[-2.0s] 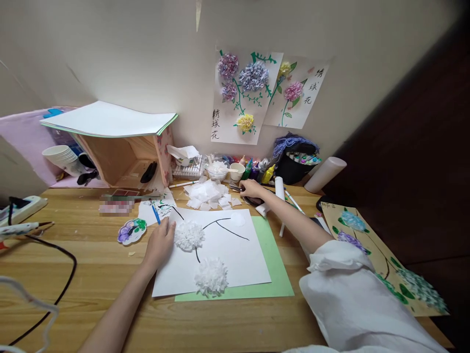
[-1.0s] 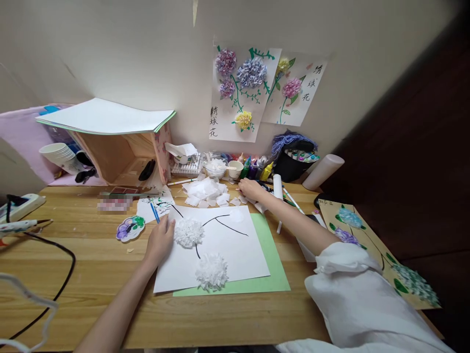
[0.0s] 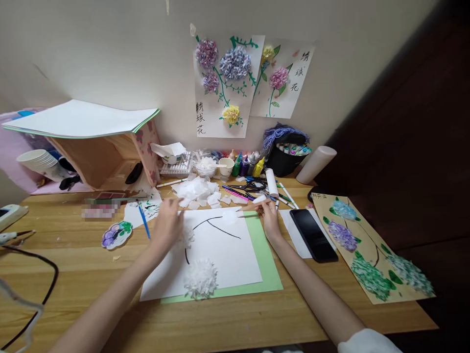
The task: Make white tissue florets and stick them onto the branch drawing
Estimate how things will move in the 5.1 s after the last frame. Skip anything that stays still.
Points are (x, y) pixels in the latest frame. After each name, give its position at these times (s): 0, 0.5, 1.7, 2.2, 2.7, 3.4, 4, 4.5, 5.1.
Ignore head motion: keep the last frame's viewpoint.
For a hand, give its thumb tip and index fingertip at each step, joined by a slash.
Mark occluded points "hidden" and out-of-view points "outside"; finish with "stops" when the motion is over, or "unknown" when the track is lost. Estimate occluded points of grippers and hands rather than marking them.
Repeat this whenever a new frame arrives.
wooden craft stick: (250, 207) hidden (249, 212) (243, 221) (253, 212) (238, 210) stops
white tissue square: hidden hidden (230, 226) (222, 229) (228, 227) (225, 213) (228, 212) stops
left hand: (184, 210)/(185, 200) (243, 202)/(241, 204) (227, 225)/(226, 230) (220, 224)/(220, 230) (223, 220)/(226, 224) (224, 207)/(225, 210) stops

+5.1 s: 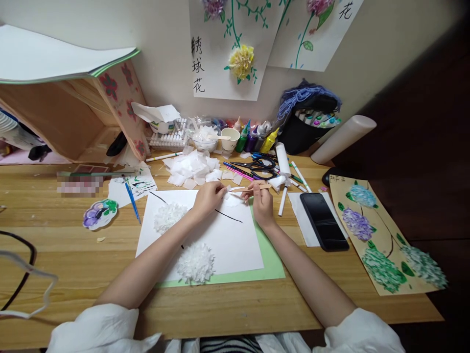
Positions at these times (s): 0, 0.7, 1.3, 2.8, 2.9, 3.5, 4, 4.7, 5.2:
right hand: (255, 184)/(249, 189) (253, 185)/(247, 190) (248, 190)/(242, 196) (248, 196)/(240, 200) (245, 196)/(238, 199) (246, 199)/(239, 203) (251, 186)/(245, 192) (241, 198)/(235, 202) (248, 193)/(241, 198)

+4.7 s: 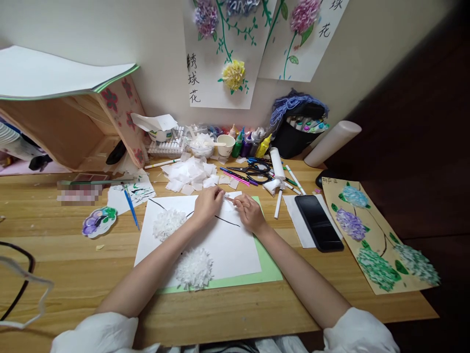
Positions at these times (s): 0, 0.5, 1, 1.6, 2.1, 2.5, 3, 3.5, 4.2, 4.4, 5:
wooden craft stick: (234, 200) (238, 198) (234, 202) (243, 192) (254, 190) (257, 191) (240, 198) (237, 201) stops
white tissue square: hidden hidden hidden hidden hidden hidden (210, 183) (221, 199) stops
left hand: (223, 191)/(224, 195) (223, 190)/(227, 193) (223, 191)/(227, 195) (228, 192)/(228, 194) (220, 178)/(222, 182) (222, 176)/(222, 177) (213, 180)/(211, 183) (219, 201)/(218, 204) (221, 195)/(220, 197) stops
right hand: (238, 202)/(232, 206) (244, 198)/(237, 202) (237, 204)/(231, 207) (264, 186)/(255, 191) (269, 182)/(262, 187) (270, 181)/(262, 187) (252, 191)/(244, 197) (243, 202)/(236, 206) (241, 204)/(234, 207) (239, 204)/(234, 207) (243, 201)/(236, 206)

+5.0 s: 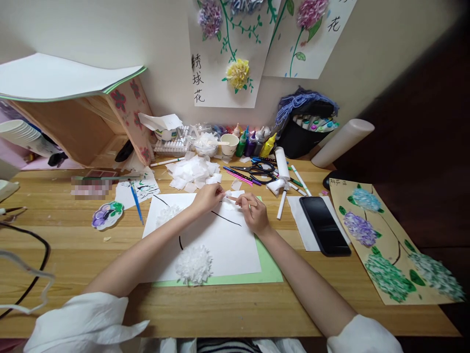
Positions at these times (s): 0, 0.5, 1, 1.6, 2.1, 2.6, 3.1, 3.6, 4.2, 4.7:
wooden craft stick: (235, 200) (235, 200) (239, 198) (238, 199) (236, 200) (236, 200) (237, 199) (235, 200) (258, 194) (259, 190)
left hand: (224, 194)/(224, 195) (223, 194)/(223, 195) (224, 194)/(224, 197) (224, 195)/(224, 196) (224, 195)/(224, 196) (224, 195)/(224, 197) (224, 195)/(224, 196) (224, 194)/(224, 197) (214, 182)/(216, 185) (209, 181)/(207, 181)
right hand: (244, 200)/(237, 205) (244, 201)/(237, 206) (245, 194)/(238, 199) (243, 199)/(237, 203) (243, 200)/(236, 204) (243, 199)/(237, 204) (245, 198)/(238, 202) (239, 200)/(233, 205) (268, 187)/(259, 192) (269, 184)/(260, 189)

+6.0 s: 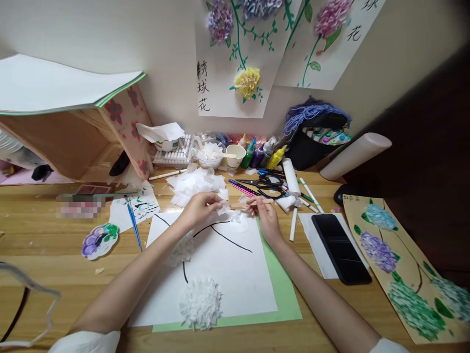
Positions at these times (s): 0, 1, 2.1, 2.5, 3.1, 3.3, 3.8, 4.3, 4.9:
wooden craft stick: (246, 206) (267, 196) (250, 209) (249, 208) (258, 207) (255, 207) (249, 210) (245, 210) (243, 210)
white tissue square: (225, 209) (233, 209) (223, 223) (226, 211) (235, 213) (234, 213) (236, 213) stops
left hand: (223, 205)/(224, 207) (222, 203)/(228, 206) (225, 219)/(221, 222) (225, 205)/(222, 210) (235, 207)/(231, 213) (234, 207)/(231, 212) (232, 210)/(233, 214) stops
right hand: (259, 198)/(249, 204) (244, 211)/(245, 206) (261, 190)/(250, 203) (264, 191)/(254, 205) (276, 185)/(267, 203) (280, 185)/(265, 201) (265, 194)/(253, 208) (254, 201)/(247, 214) (253, 202)/(245, 215)

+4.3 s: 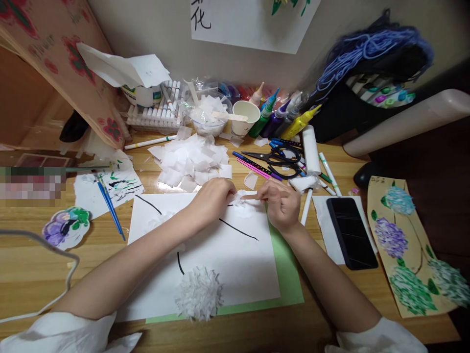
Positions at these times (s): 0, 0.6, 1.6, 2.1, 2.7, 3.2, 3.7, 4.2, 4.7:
wooden craft stick: (255, 197) (254, 197) (266, 201) (253, 198) (254, 197) (254, 197) (252, 201) (280, 200) (271, 205)
right hand: (271, 186)/(256, 201) (270, 189)/(254, 202) (298, 185)/(272, 204) (267, 189)/(254, 202) (271, 187)/(256, 202) (270, 187)/(257, 202) (262, 195)/(253, 208) (321, 185)/(290, 196) (292, 193)/(271, 204)

